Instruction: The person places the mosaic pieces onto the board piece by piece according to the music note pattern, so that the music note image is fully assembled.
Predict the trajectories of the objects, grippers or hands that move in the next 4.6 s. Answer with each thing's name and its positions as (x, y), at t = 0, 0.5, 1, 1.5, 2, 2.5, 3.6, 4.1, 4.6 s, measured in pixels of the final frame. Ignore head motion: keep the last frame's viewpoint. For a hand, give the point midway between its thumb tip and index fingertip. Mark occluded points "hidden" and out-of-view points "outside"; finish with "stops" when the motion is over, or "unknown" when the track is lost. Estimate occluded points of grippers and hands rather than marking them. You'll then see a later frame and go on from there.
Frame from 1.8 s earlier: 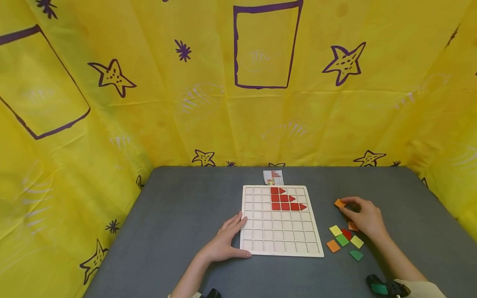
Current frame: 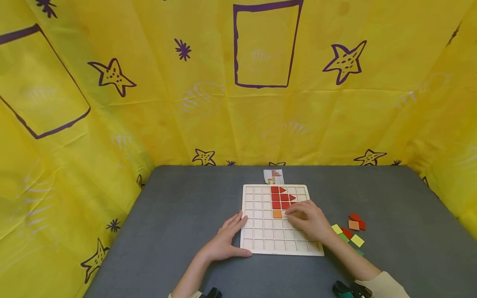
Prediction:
light green square tile: (344, 238) (344, 238) (341, 239) (341, 237) (339, 235) (302, 226) (278, 223) stops
right hand: (286, 219) (324, 226) (341, 241) (337, 241) (335, 238) (302, 231) (285, 230) (325, 241) (331, 247)

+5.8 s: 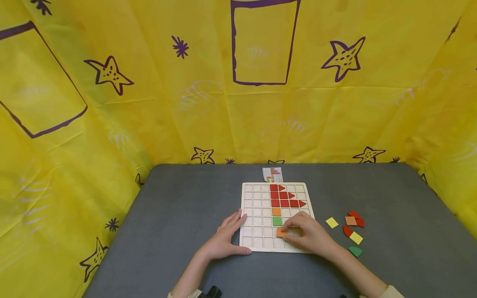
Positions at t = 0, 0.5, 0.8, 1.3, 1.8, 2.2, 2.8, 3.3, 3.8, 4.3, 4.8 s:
red quarter-circle tile: (354, 214) (354, 214) (354, 214) (354, 214) (354, 214) (353, 213) (352, 211) (351, 210) (346, 210) (319, 219) (281, 240)
right hand: (281, 238) (279, 237) (285, 236) (329, 230) (355, 224) (355, 216) (347, 213) (347, 212) (343, 210) (315, 220) (277, 246)

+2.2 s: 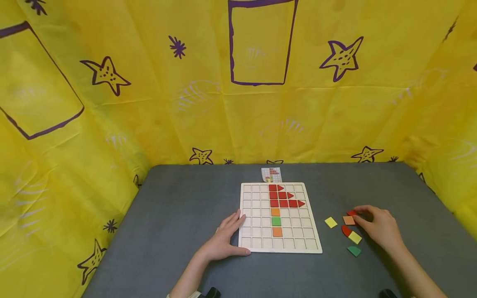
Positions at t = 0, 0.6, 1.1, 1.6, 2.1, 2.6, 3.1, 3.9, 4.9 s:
red quarter-circle tile: (352, 213) (350, 211) (349, 210) (345, 210) (318, 219) (280, 241) stops
yellow square tile: (331, 222) (331, 222) (331, 222) (331, 222) (331, 222) (331, 222) (331, 222) (330, 222) (313, 219)
right hand: (354, 216) (345, 213) (346, 212) (341, 210) (314, 220) (276, 247) (278, 245) (322, 225) (313, 224)

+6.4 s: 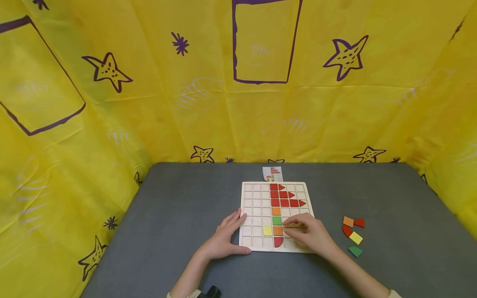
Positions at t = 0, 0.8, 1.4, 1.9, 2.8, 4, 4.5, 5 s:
yellow square tile: (356, 238) (356, 237) (348, 232) (309, 232) (267, 241) stops
right hand: (282, 231) (352, 238) (347, 236) (309, 236) (267, 248) (329, 230) (349, 225) (348, 224)

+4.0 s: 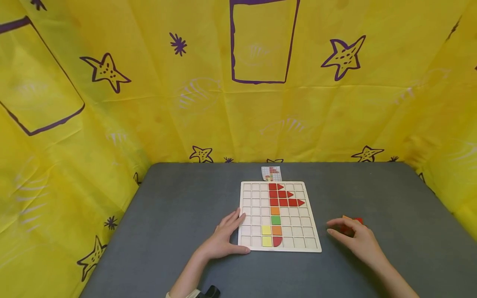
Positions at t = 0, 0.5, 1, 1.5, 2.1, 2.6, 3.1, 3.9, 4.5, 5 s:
pale orange square tile: hidden (346, 220) (346, 220) (322, 218) (272, 229) (255, 230) stops
dark green quarter-circle tile: (354, 250) (354, 250) (354, 250) (354, 250) (354, 250) (354, 250) (354, 250) (354, 249) (355, 248) (341, 242)
right hand: (327, 229) (347, 225) (346, 223) (323, 220) (271, 232) (254, 235) (271, 234) (336, 233) (352, 252) (337, 244)

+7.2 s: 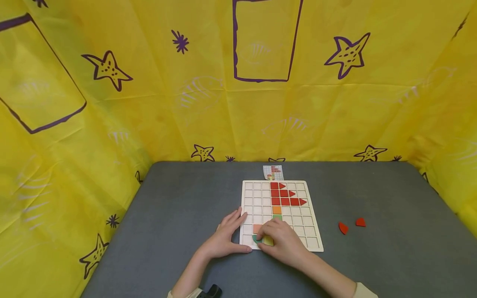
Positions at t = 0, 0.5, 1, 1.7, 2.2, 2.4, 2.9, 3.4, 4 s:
red mosaic tile: (361, 222) (361, 222) (361, 222) (360, 222) (358, 222) (354, 221) (310, 213) (272, 218) (267, 219)
right hand: (255, 245) (258, 244) (301, 228) (357, 224) (356, 226) (351, 223) (308, 217) (269, 223) (268, 223)

